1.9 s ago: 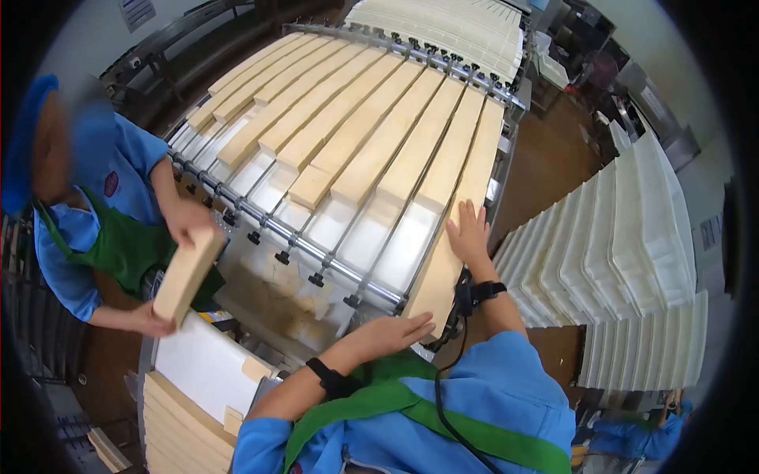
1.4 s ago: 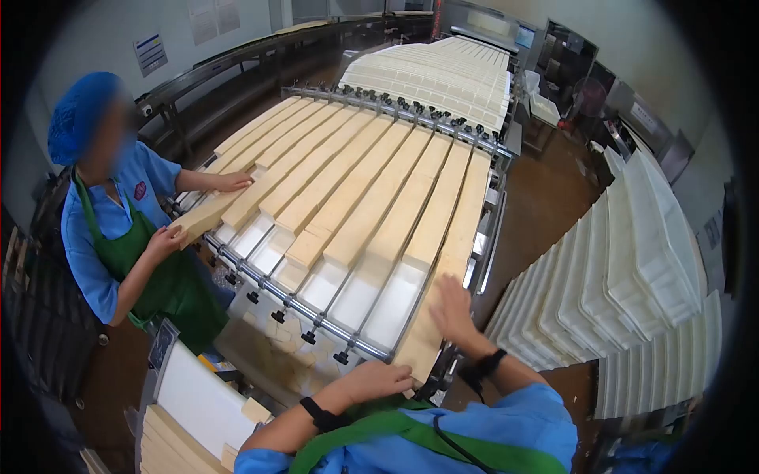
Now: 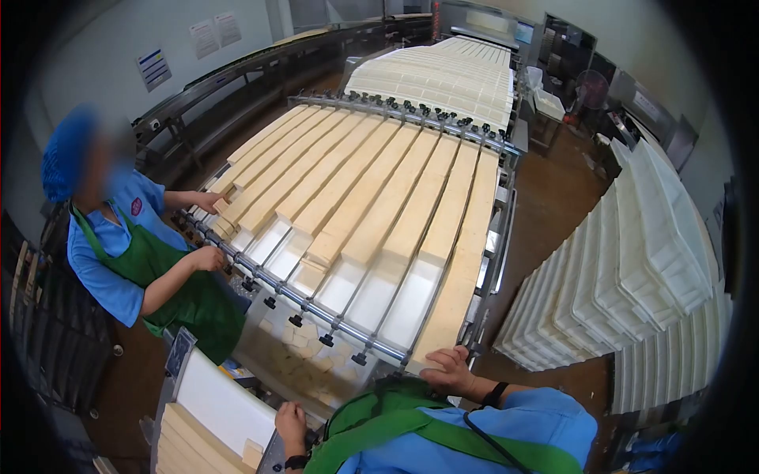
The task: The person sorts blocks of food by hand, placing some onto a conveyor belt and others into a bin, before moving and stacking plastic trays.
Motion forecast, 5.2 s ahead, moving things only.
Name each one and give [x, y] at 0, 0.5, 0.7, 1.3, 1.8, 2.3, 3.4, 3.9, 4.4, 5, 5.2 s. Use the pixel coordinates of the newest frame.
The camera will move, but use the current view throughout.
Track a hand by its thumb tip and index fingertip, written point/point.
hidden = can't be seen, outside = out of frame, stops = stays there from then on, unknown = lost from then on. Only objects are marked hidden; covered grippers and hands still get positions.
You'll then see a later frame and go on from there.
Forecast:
long stack of dough strips: hidden hidden hidden hidden hidden hidden [195, 438] [198, 440] [207, 439] [230, 373] [305, 346]
left hand: [298, 409]/[298, 406] [305, 409]/[299, 409] [308, 410]/[301, 411] [306, 408]/[299, 409] [304, 405]/[298, 408] [304, 405]/[298, 408] [255, 430]/[252, 427] [249, 458]/[233, 468] [252, 456]/[235, 464] [247, 420]/[217, 411] [288, 399]/[261, 373]
right hand: [430, 377]/[424, 376] [431, 375]/[426, 375] [431, 376]/[425, 375] [432, 374]/[425, 375] [432, 373]/[426, 374] [424, 372]/[415, 365] [327, 385]/[317, 379] [216, 408]/[201, 392] [181, 411]/[171, 391] [232, 334]/[248, 307] [337, 285]/[369, 267]

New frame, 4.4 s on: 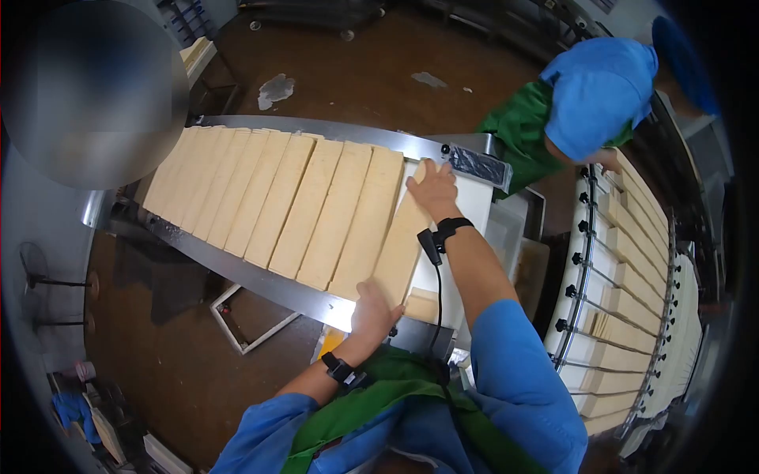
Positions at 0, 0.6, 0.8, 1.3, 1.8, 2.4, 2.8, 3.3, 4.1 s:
long stack of dough strips: [401, 243] [530, 291] [565, 367] [567, 410] [589, 418] stops
long stack of dough strips: hidden hidden hidden hidden hidden hidden hidden [353, 229] [336, 217]
small dough offcut: hidden hidden hidden hidden [506, 355] [450, 327] [406, 304] [351, 271] [379, 277]
left hand: [402, 309]/[373, 283] [466, 310]/[473, 274] [524, 369]/[555, 347] [543, 421]/[563, 415] [553, 394]/[572, 377] [472, 340]/[479, 338] [474, 357]/[480, 358] [394, 301]/[387, 286] [341, 281]/[313, 264]
right hand: [410, 182]/[429, 161] [560, 276]/[580, 286] [595, 366]/[597, 379] [586, 403]/[592, 410] [550, 419]/[560, 408] [548, 412]/[553, 403] [548, 406]/[551, 401] [536, 366]/[540, 354] [346, 170]/[361, 148]

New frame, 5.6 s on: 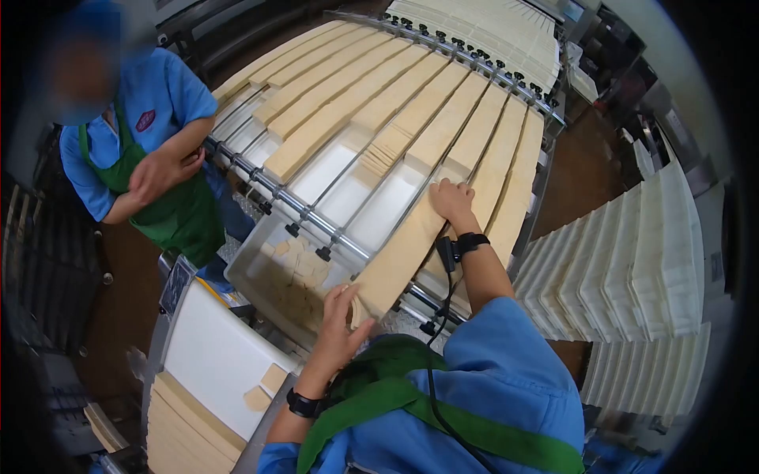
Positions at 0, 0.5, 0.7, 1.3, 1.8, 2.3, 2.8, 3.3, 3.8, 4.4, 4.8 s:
long stack of dough strips: [401, 255] [420, 228] [435, 215] [438, 215] [432, 208] stops
small dough offcut: hidden hidden [377, 273] [284, 370] [279, 372] hidden hidden hidden hidden hidden hidden
thin dough scrap: [257, 399] [257, 399] [257, 399] [257, 399] [257, 399] [257, 399] [257, 399] [257, 399] [257, 399] [269, 378] [261, 391]
left hand: [373, 324]/[357, 289] [397, 281]/[392, 250] [379, 284]/[376, 251] [313, 353]/[312, 345] [304, 353]/[303, 344] [298, 351]/[293, 338] [301, 351]/[291, 336] [296, 348]/[292, 333] [297, 341]/[291, 335] [297, 344]/[296, 339] [301, 347]/[299, 341]
right hand: [435, 188]/[444, 189] [416, 224]/[421, 202] [398, 275]/[391, 263] [392, 278]/[391, 266] [391, 276]/[389, 265] [395, 269]/[394, 262] [392, 271]/[390, 269] [394, 263]/[391, 262] stops

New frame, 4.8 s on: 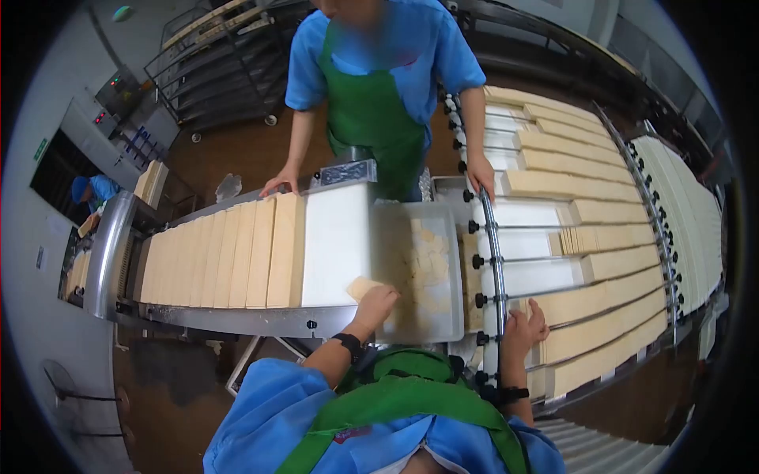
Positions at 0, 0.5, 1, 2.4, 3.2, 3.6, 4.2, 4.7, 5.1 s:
long stack of dough strips: hidden hidden hidden [276, 249] [370, 231] [489, 208] [521, 211] [539, 209] [546, 209]
small dough offcut: hidden hidden hidden hidden hidden hidden hidden [455, 220] [330, 294]
left hand: [392, 302]/[397, 296] [392, 302]/[396, 298] [392, 305]/[395, 302] [290, 301]/[265, 292] [330, 273]/[315, 244] [448, 220]/[451, 184] [481, 214]/[485, 194] [457, 221]/[465, 208] [358, 268]/[355, 257]
right hand: [514, 319]/[513, 314] [513, 320]/[511, 313] [512, 319]/[510, 314] [273, 217]/[278, 198] [399, 204]/[429, 200] [538, 197]/[549, 210] [563, 211]/[572, 213] [512, 222]/[526, 211] [409, 256]/[408, 251]

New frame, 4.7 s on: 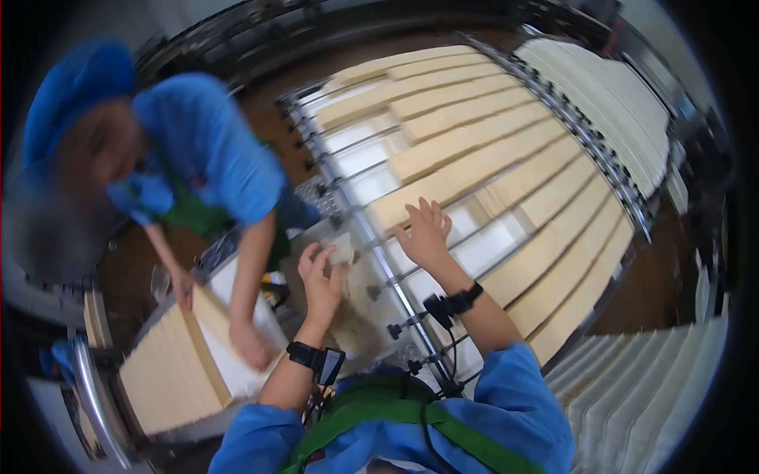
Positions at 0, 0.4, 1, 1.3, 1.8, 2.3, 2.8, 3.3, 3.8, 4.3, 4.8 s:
long stack of dough strips: [425, 196] [441, 188] stops
long stack of dough strips: hidden [187, 362] [186, 360] [194, 363] [225, 324] [382, 303] [476, 256] [490, 245] stops
small dough offcut: [339, 250] [269, 368] [269, 368] [269, 368] [269, 368] [269, 368] [269, 368] hidden hidden hidden hidden
left hand: [331, 266]/[331, 249] [269, 347]/[262, 338] [230, 392]/[211, 393] [232, 391]/[213, 389] [249, 372]/[224, 363] [339, 343]/[318, 306] [430, 287]/[437, 265] [324, 318]/[320, 306] [229, 389]/[209, 394] [232, 391]/[210, 394] [233, 387]/[210, 385]
right hand: [397, 230]/[409, 207] [301, 323]/[298, 319] [206, 324]/[200, 303] [184, 323]/[182, 301] [232, 288]/[252, 259] [453, 248]/[482, 246] [493, 231]/[521, 224] [430, 260]/[441, 241] [275, 313]/[274, 298] [187, 330]/[181, 310] [196, 314]/[200, 285]

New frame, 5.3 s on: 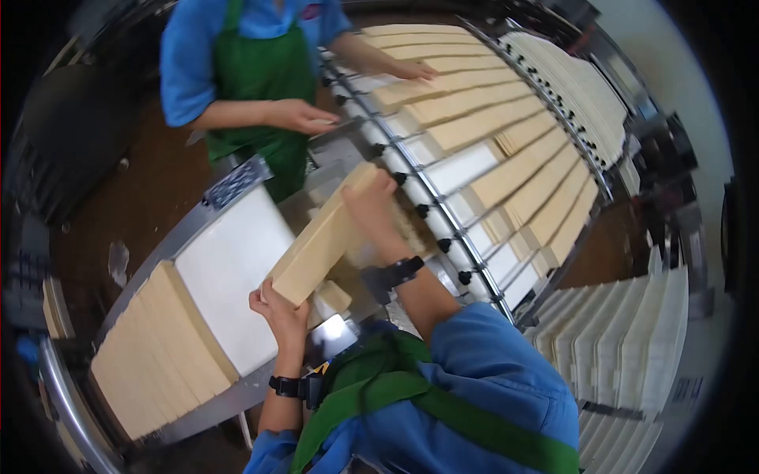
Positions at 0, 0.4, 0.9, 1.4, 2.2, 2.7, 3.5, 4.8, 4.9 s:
long stack of dough strips: [325, 235] [453, 173] [473, 163] [482, 160] [481, 158] [493, 171] stops
long stack of dough strips: hidden hidden hidden hidden hidden [194, 339] [183, 334] [326, 253] [398, 254]
small dough offcut: hidden hidden hidden hidden [354, 223] [260, 344] stops
left hand: [302, 300]/[267, 277] [417, 206]/[403, 167] [438, 195]/[428, 163] [445, 190]/[438, 163] [386, 227]/[378, 201] [281, 323]/[271, 315] [237, 360]/[211, 371] [296, 307]/[267, 280] [343, 302]/[325, 267]
right hand: [345, 189]/[379, 172] [478, 151]/[484, 157] [494, 142]/[500, 144] [496, 141]/[510, 141] [470, 165]/[488, 151] [372, 256]/[370, 249] [192, 273]/[199, 248] [355, 209]/[393, 194] [439, 210]/[470, 204]

